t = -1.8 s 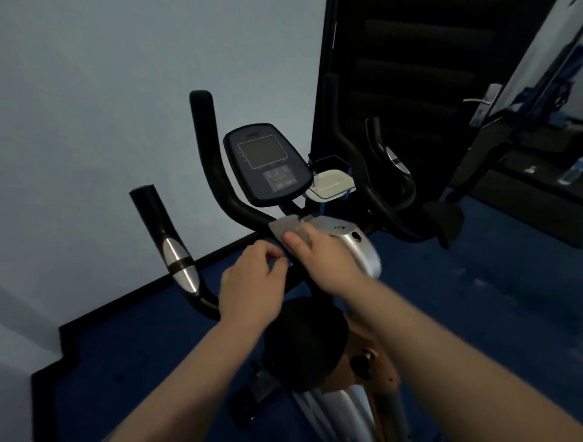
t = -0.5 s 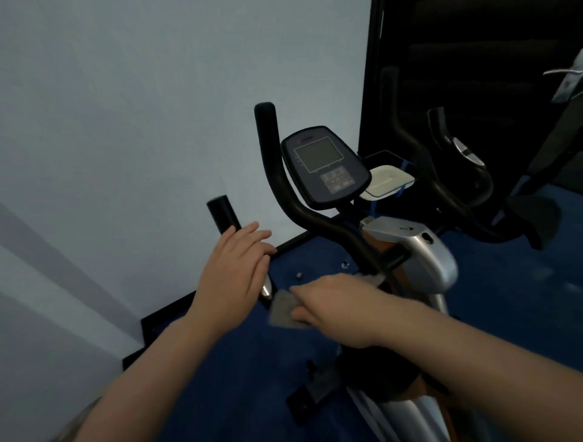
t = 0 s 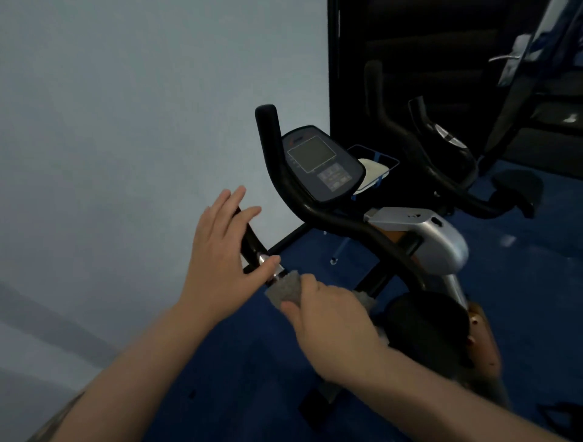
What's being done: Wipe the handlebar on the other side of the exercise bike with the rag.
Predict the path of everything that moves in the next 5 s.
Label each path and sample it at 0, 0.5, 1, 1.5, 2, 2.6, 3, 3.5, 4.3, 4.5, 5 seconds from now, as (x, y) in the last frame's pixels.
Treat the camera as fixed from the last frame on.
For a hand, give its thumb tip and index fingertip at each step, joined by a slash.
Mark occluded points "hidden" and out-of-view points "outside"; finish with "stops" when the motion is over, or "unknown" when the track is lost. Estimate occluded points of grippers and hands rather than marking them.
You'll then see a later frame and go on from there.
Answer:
gray rag: (287, 290) (264, 256) (224, 204) (224, 194) (265, 257) (363, 280) (374, 272) (375, 270) (286, 331) (303, 379) outside
left hand: (277, 254)/(262, 212) (215, 221)/(238, 203) (194, 215)/(213, 204) (199, 204)/(216, 199) (258, 224)/(262, 232) (288, 239)/(265, 254) (290, 238)/(266, 255) (287, 242)/(263, 259) (276, 259)/(282, 264) (283, 307)/(299, 271) outside
right hand: (282, 295)/(296, 283) (250, 263)/(271, 263) (216, 205)/(211, 193) (216, 197)/(214, 201) (255, 260)/(267, 266) (354, 271)/(370, 281) (361, 265)/(388, 278) (362, 267)/(372, 283) (313, 300)/(304, 310) (317, 355)/(309, 365) outside

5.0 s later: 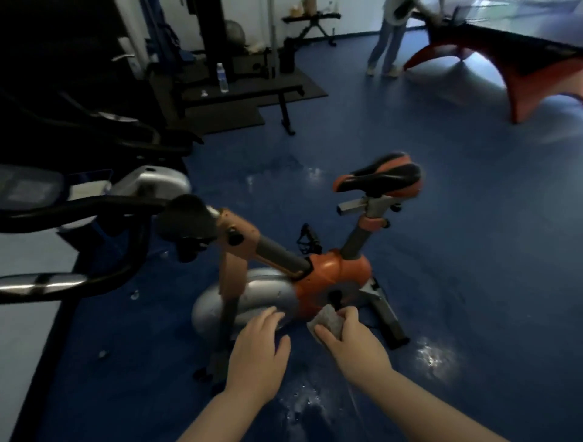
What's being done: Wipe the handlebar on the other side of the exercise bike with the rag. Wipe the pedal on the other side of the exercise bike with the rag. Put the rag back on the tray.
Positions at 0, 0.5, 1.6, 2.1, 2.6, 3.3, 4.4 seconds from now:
gray rag: (326, 322) (522, 337) (535, 224) (521, 190) (449, 143) (376, 114) (277, 117)
left hand: (288, 328)/(284, 302) (459, 333)/(453, 320) (489, 222)/(482, 221) (496, 195)/(487, 194) (431, 156)/(425, 158) (365, 125)/(360, 128) (279, 131)/(274, 136)
right hand: (316, 322)/(335, 317) (509, 337)/(533, 348) (531, 223)/(538, 228) (518, 191)/(525, 194) (448, 146)/(454, 145) (377, 114)/(377, 115) (278, 117)/(278, 119)

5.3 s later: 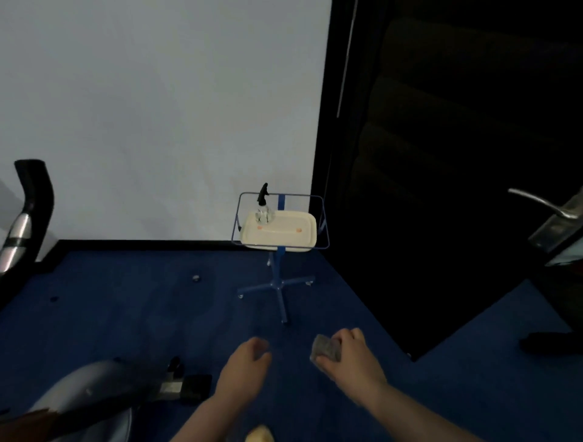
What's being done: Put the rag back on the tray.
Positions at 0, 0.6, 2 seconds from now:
gray rag: (324, 349) (303, 262) (286, 225)
left hand: (267, 354)/(268, 346) (264, 259)/(265, 258) (265, 219)/(263, 222)
right hand: (315, 354)/(330, 343) (304, 259)/(306, 263) (288, 229)/(286, 222)

